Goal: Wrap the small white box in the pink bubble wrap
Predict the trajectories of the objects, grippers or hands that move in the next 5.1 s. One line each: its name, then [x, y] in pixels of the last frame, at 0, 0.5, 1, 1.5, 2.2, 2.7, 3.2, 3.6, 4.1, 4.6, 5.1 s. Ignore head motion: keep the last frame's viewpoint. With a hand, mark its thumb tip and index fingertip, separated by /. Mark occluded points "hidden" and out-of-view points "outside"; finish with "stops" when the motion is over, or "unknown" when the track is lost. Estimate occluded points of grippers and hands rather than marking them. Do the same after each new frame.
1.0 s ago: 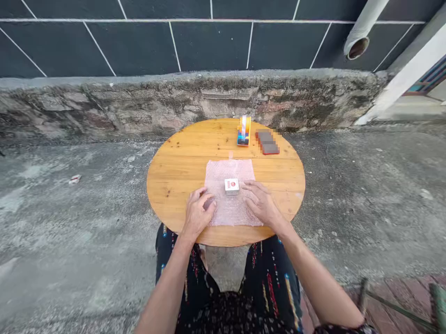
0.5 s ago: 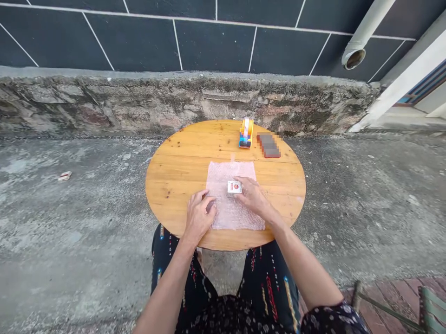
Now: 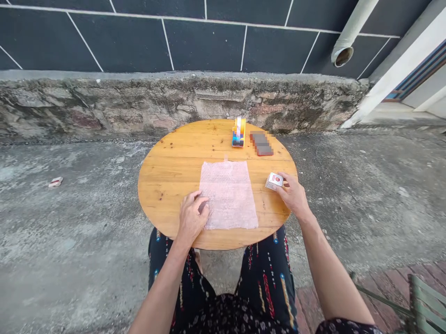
left hand: [204, 205]/[208, 200] [203, 204]/[207, 201] [218, 209]/[221, 203] [217, 209]/[220, 202] [225, 197]/[231, 191] [208, 196]/[212, 190] [214, 203]/[217, 197] [214, 203]/[217, 197] [214, 204]/[217, 196] [213, 203]/[216, 197] [215, 199]/[218, 193]
right hand: [276, 186]/[278, 172] [250, 205]/[244, 199] [250, 211]/[246, 202] [224, 192]/[218, 188] [233, 190]/[228, 183] [234, 191]/[229, 182] [242, 191]/[238, 184] [240, 214]/[235, 203] [221, 199]/[215, 190] [224, 191]/[221, 180] [230, 183]/[228, 174]

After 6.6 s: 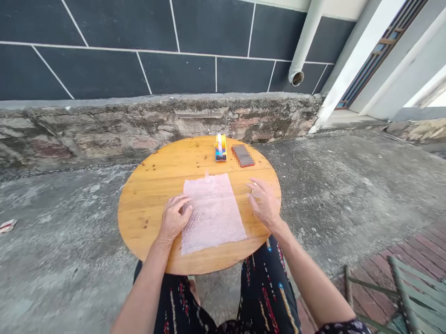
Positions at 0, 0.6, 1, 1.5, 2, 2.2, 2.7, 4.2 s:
small white box: [258, 190] [258, 191] [242, 195] [208, 210] stops
left hand: [189, 207]/[192, 201] [185, 205]/[189, 203] [188, 207]/[190, 203] [191, 208]/[192, 204] [191, 208]/[192, 204] [191, 208]/[193, 204] [190, 208]/[191, 203] [200, 231]/[205, 231]
right hand: [250, 194]/[245, 186] [260, 198]/[262, 181] [243, 204]/[244, 188] [214, 217]/[209, 201] [214, 217]/[208, 202] [214, 218]/[207, 202] [222, 238]/[215, 226] [216, 216]/[203, 202]

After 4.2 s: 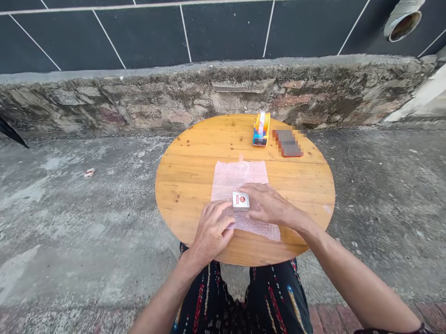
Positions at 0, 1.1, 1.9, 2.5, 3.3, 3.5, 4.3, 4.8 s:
pink bubble wrap sheet: [242, 198] [242, 186] stops
left hand: [230, 222]/[235, 225] [235, 201]/[236, 203] [237, 193]/[237, 189] [235, 193]/[237, 186] [212, 213]/[207, 204] [217, 204]/[214, 205] [227, 197]/[224, 198] [226, 196]/[218, 191]
right hand: [249, 210]/[237, 192] [262, 206]/[258, 191] [259, 193]/[258, 187] [247, 204]/[237, 197] [248, 200]/[240, 200] stops

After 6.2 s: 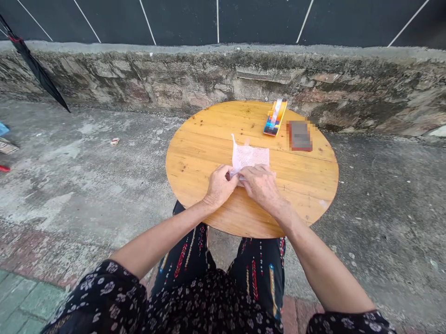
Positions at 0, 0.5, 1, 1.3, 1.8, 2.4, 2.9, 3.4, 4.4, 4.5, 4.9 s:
left hand: [236, 176]/[237, 176] [238, 180]/[241, 180] [240, 182]/[246, 181] [240, 183]/[249, 181] [239, 183]/[244, 186] [240, 182]/[241, 186] [237, 181]/[242, 184] [238, 180]/[245, 181] stops
right hand: [244, 178]/[240, 178] [246, 181]/[244, 168] [248, 181]/[243, 170] [250, 182]/[244, 170] [254, 170]/[249, 166] [250, 148]/[248, 140] [250, 153]/[250, 145] [271, 171]/[267, 170] [258, 178]/[252, 172] stops

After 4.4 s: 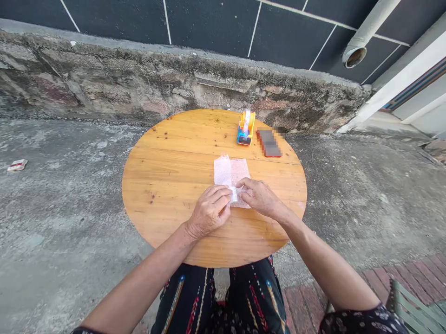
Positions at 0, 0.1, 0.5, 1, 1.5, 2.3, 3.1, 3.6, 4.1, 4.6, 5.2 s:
right hand: [244, 194]/[237, 189] [243, 194]/[236, 189] [243, 195]/[236, 190] [243, 196]/[235, 191] [243, 195]/[239, 186] [251, 199]/[255, 191] [246, 196]/[252, 194] [244, 195]/[250, 189] [244, 197]/[250, 184] [243, 198]/[249, 182] [239, 196]/[244, 181]

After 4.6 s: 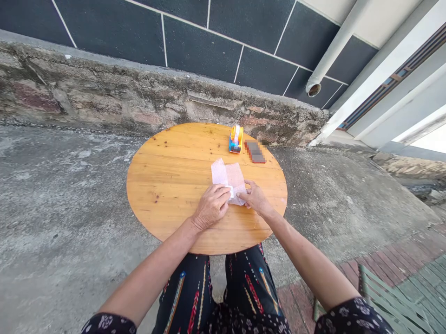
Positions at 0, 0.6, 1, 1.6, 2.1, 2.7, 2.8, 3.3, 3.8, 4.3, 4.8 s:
left hand: [225, 200]/[233, 197] [225, 200]/[233, 197] [226, 200]/[234, 197] [226, 199]/[231, 197] [224, 199]/[231, 197] [224, 199]/[230, 198] [223, 199]/[230, 197] [223, 200]/[230, 195] [229, 200]/[229, 193] [228, 200]/[230, 191] [234, 194]/[227, 187]
right hand: [238, 195]/[241, 182] [235, 192]/[238, 181] [231, 190]/[234, 179] [230, 191]/[230, 180] [231, 191]/[227, 178] [231, 192]/[226, 178] [231, 192]/[225, 178] [230, 193]/[224, 179] [235, 194]/[222, 182] [232, 198]/[222, 179] [235, 200]/[226, 179]

